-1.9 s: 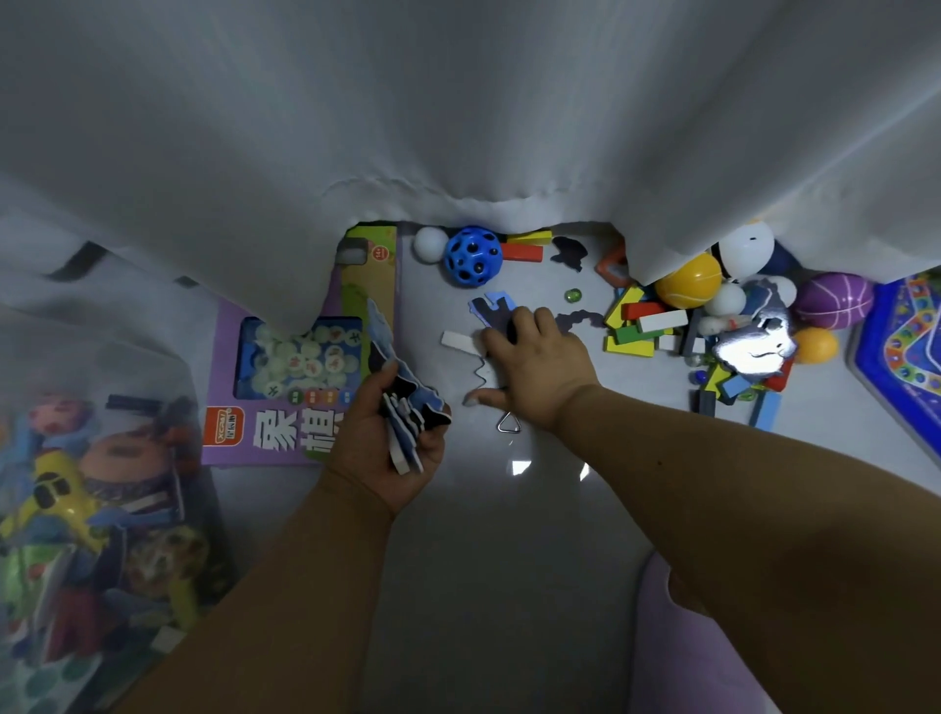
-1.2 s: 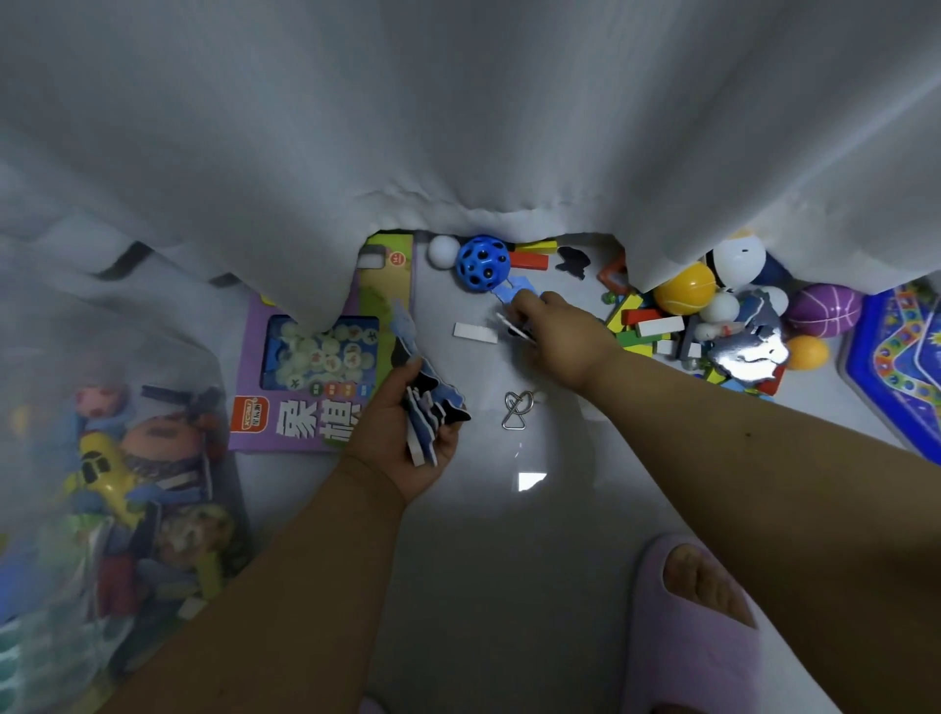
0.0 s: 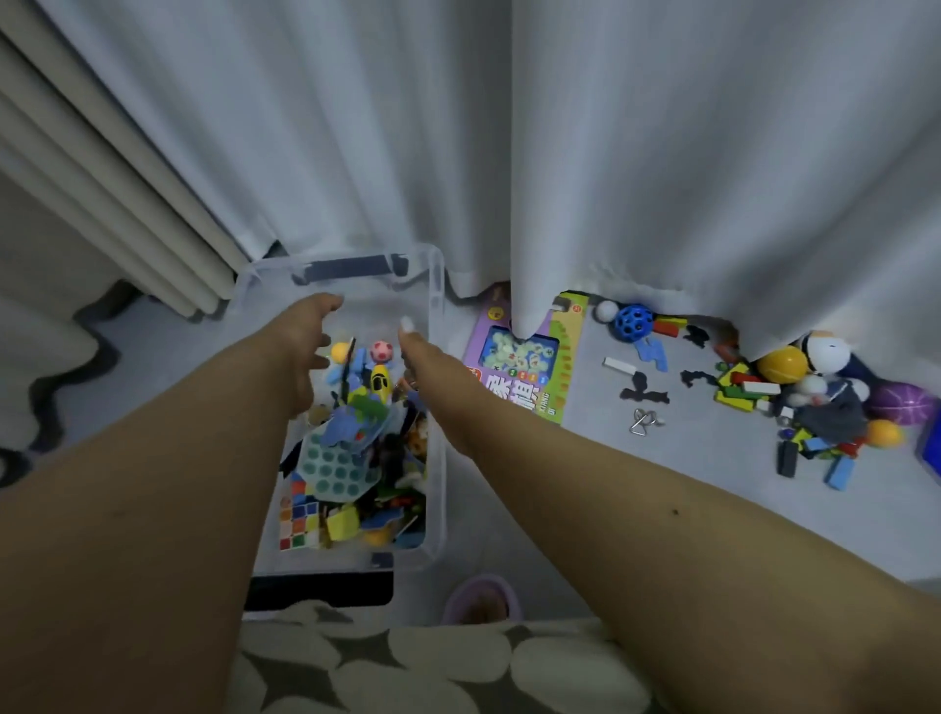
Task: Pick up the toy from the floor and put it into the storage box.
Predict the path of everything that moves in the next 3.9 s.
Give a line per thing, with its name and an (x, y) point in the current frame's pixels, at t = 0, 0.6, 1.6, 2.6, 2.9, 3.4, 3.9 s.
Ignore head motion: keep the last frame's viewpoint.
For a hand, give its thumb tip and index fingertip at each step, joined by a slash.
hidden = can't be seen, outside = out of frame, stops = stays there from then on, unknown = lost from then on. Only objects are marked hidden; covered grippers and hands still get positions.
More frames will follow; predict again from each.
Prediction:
white domino block: (619, 365) (619, 365) hidden (624, 371) (608, 361) (627, 398) (630, 399)
metal wire puzzle: (644, 421) (644, 421) (644, 421) (644, 421) (619, 416) (648, 379) (634, 383)
thin black puzzle piece: (697, 377) (697, 377) (685, 379) (723, 390) (626, 418) (658, 385) (621, 384)
dark jagged puzzle piece: (643, 392) (643, 392) (658, 409) hidden hidden (620, 365) (623, 361)
left hand: (341, 295)/(335, 324) (600, 332)/(576, 321) (656, 424)/(657, 381) (630, 372)/(621, 380) (602, 369)/(601, 353) (643, 380)/(651, 382) (630, 372)/(649, 371)
right hand: (400, 325)/(396, 348) (677, 386)/(667, 393) (714, 372)/(708, 366) (724, 392)/(727, 388) (610, 426)/(629, 402) (646, 377)/(656, 385) (728, 360)/(727, 353)

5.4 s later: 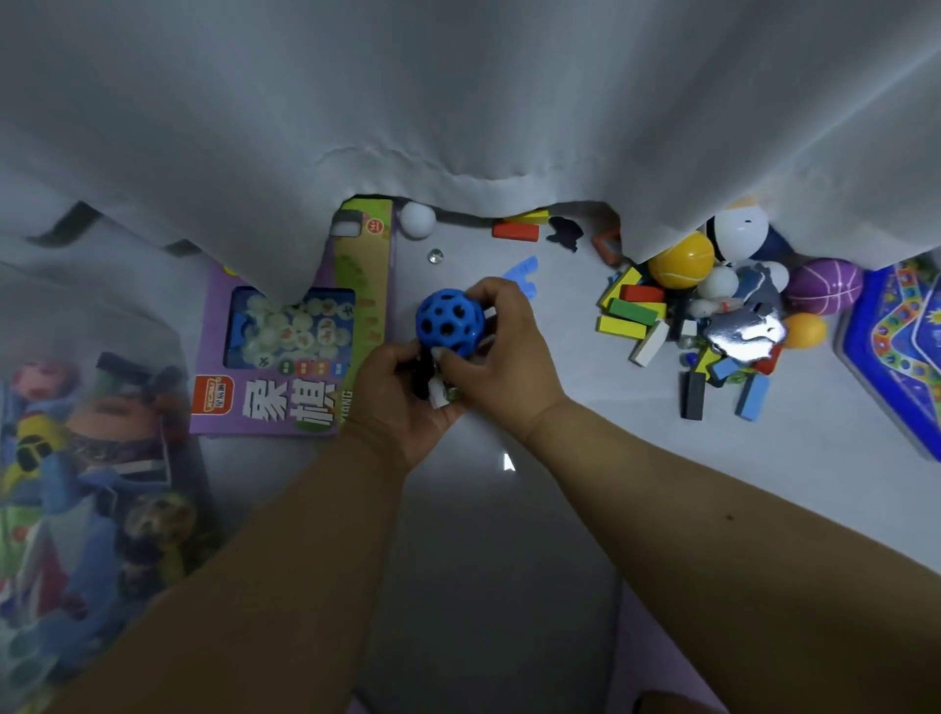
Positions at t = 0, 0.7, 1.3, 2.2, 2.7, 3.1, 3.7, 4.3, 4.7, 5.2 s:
blue ball with holes: (450, 322) (412, 341) (407, 350) outside (34, 500) stops
light blue puzzle piece: (520, 275) (504, 286) (423, 313) outside hidden hidden hidden hidden hidden hidden
white domino block: (438, 393) (418, 387) (408, 390) hidden hidden hidden hidden hidden hidden hidden
red and yellow domino blocks: (518, 227) (518, 227) (518, 227) (518, 227) (518, 227) (518, 227) (511, 229) (503, 277) (471, 291) (472, 309)
small black puzzle piece: (565, 233) (565, 233) (565, 233) (565, 233) (565, 233) (565, 233) (565, 233) (565, 233) (565, 233) (544, 266)
left hand: (433, 345)/(462, 329) (391, 310)/(435, 321) (375, 314)/(424, 325) unknown
right hand: (438, 354)/(466, 302) (518, 294)/(510, 253) (419, 256)/(420, 250) (5, 350)/outside outside (489, 355)/(478, 347) (532, 270)/(530, 208) (516, 280)/(522, 261) (490, 273)/(488, 277) (564, 267)/(551, 248)

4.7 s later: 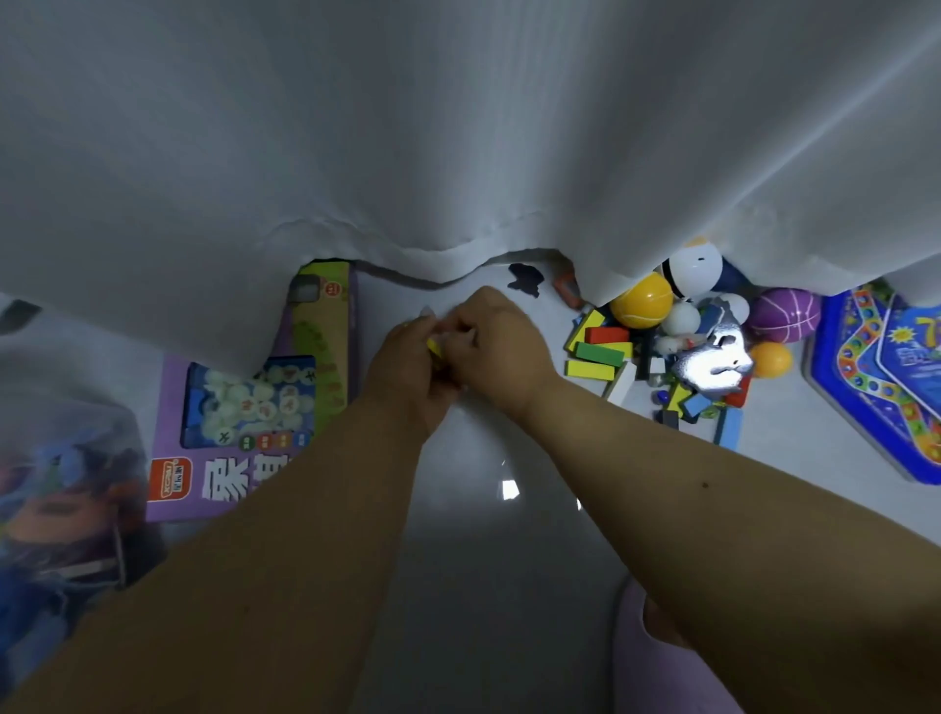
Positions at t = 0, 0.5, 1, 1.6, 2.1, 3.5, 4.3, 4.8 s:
small white ball: hidden hidden (434, 351) hidden hidden outside stops
red and yellow domino blocks: (435, 346) (438, 363) (420, 368) (419, 349) (438, 367) hidden hidden hidden
small black puzzle piece: (525, 278) (508, 313) (449, 324) (458, 372) (471, 403) hidden hidden hidden
yellow ball: (641, 299) (641, 299) (641, 299) (641, 299) (615, 286) outside hidden hidden
left hand: (433, 313)/(463, 319) (442, 324)/(450, 342) (429, 326)/(439, 331) (471, 355)/(470, 339) (486, 378)/(488, 363) unknown
right hand: (450, 331)/(450, 333) (527, 314)/(514, 295) (465, 304)/(467, 327) (592, 331)/(626, 306) (599, 291)/(640, 261) outside (777, 445)/(819, 452) (689, 366)/(744, 366)

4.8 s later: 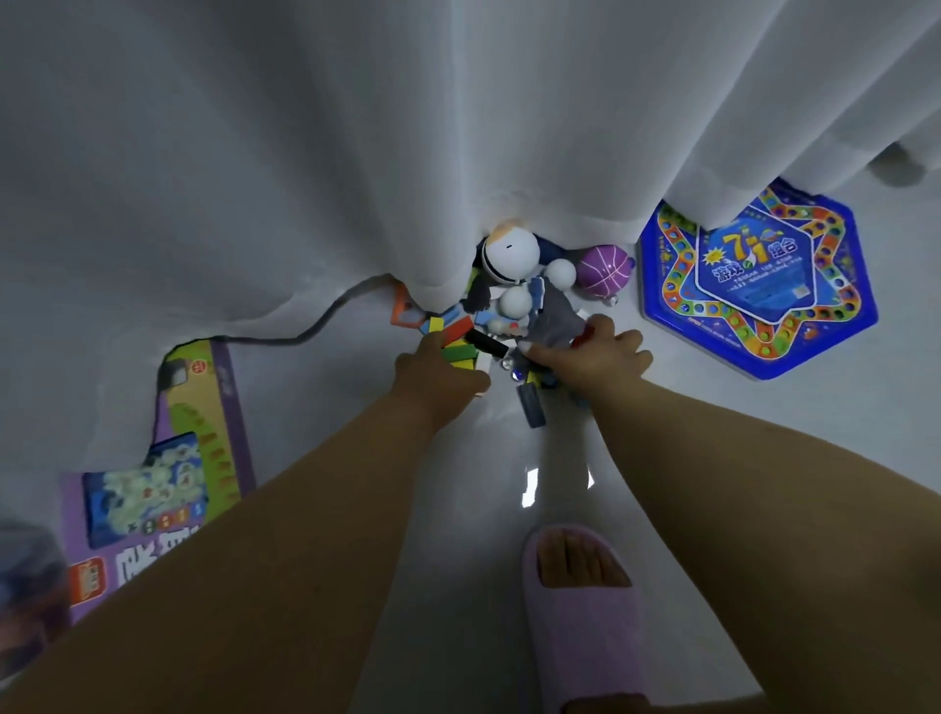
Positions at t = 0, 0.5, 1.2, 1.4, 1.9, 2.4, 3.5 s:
large dark glossy puzzle piece: (554, 319) (534, 311) (539, 312) (545, 312) (298, 380) outside hidden
left hand: (482, 374)/(445, 331) (465, 372)/(448, 357) (468, 428)/(473, 423) (458, 425)/(466, 413) (264, 413)/(354, 406) outside (418, 449)/(425, 452)
right hand: (526, 341)/(588, 324) (512, 338)/(546, 317) (525, 345)/(537, 334) (528, 343)/(540, 331) (306, 448)/(307, 410) outside (677, 466)/(697, 445)

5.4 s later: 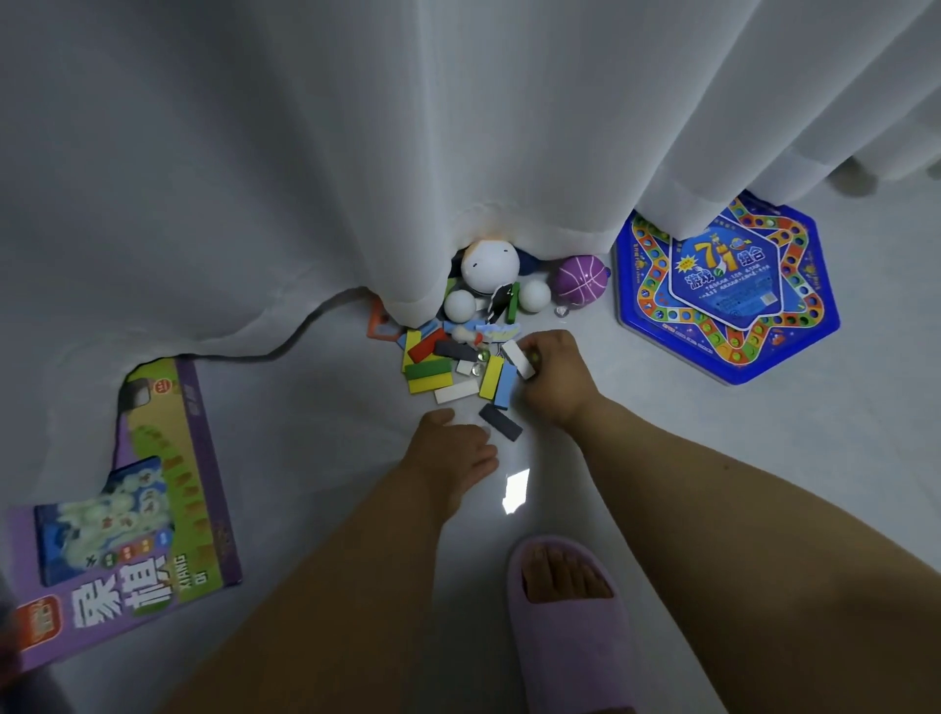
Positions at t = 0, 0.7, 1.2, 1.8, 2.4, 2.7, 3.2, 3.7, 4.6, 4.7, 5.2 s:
bunch of white, blue and black domino blocks: (509, 374) (436, 419) (345, 508) (289, 537) (314, 547) (334, 537) (320, 541) (306, 545) (300, 547) (304, 549) (315, 552)
yellow domino block: (491, 377) (431, 411) (380, 454) (374, 463) stops
green and yellow domino blocks: (429, 375) (429, 375) (429, 375) (429, 375) (429, 375) (429, 375) (429, 375) (429, 375) (392, 394) (390, 401) (395, 392)
white domino block: (456, 392) (456, 392) (456, 392) (456, 392) (456, 392) (456, 392) (456, 392) (456, 392) (430, 417) (427, 419) (412, 433)
left hand: (482, 437)/(465, 416) (421, 403)/(447, 410) (352, 452)/(384, 448) (319, 476)/(308, 487) (331, 478)/(339, 508) (334, 481)/(359, 498) (326, 477)/(343, 460) (311, 474)/(325, 499) (299, 482)/(328, 493) (303, 485)/(332, 496) (314, 490)/(342, 499)
right hand: (519, 383)/(519, 349) (438, 437)/(448, 405) (361, 471)/(353, 463) (449, 389)/(448, 382) (520, 354)/(531, 330) (526, 347)/(532, 345) (312, 513)/(308, 507) (492, 368)/(513, 346) (394, 411)/(390, 371) (403, 408)/(396, 377) (402, 408)/(391, 386)

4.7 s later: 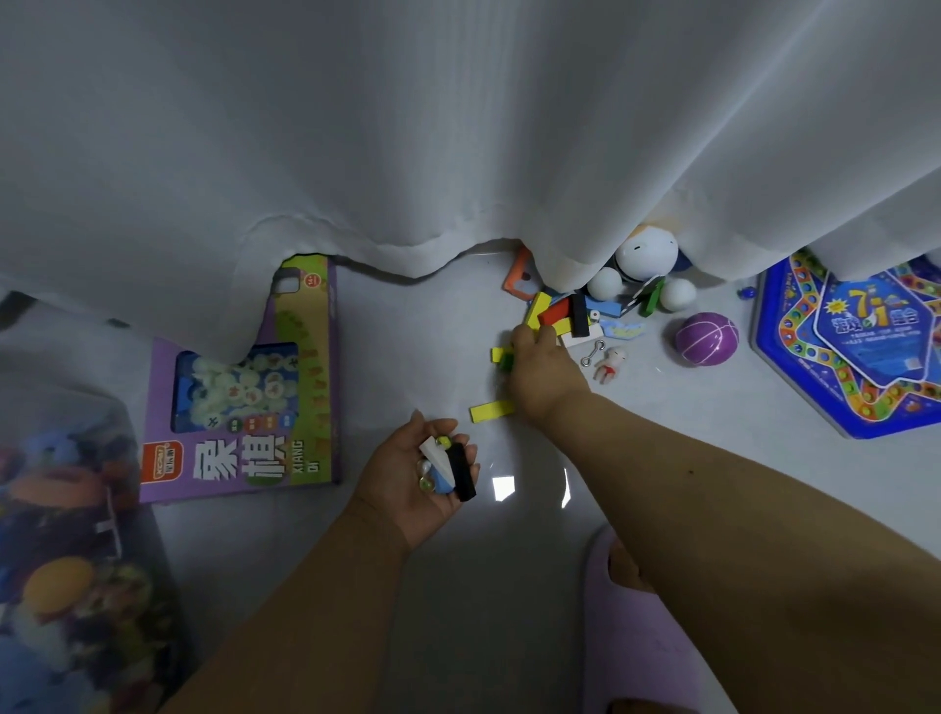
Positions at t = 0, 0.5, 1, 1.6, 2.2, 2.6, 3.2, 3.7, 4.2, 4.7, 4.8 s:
bunch of white, blue and black domino blocks: (445, 465) (451, 471) (456, 467) (419, 502) (404, 480) (389, 487) outside hidden hidden hidden hidden
yellow domino block: (491, 409) (491, 409) (491, 409) (482, 415) (422, 401) (472, 441) hidden hidden hidden hidden hidden
green and yellow domino blocks: (503, 358) (515, 350) (428, 446) (395, 485) (382, 467) (367, 468) outside hidden hidden hidden hidden
white domino block: (528, 380) (530, 393) (464, 419) (436, 410) (420, 421) (328, 451) outside hidden hidden hidden hidden
left hand: (426, 410)/(456, 427) (433, 418)/(462, 433) (440, 420)/(469, 421) (392, 451)/(418, 459) (376, 431)/(400, 438) (363, 435)/(387, 442) outside unknown
right hand: (523, 366)/(520, 336) (528, 366)/(520, 342) (516, 572)/(518, 506) (502, 444)/(500, 427) (440, 397)/(436, 378) (480, 457)/(481, 437) outside outside (518, 442)/(526, 458) (584, 429)/(599, 401) (589, 429)/(589, 410)

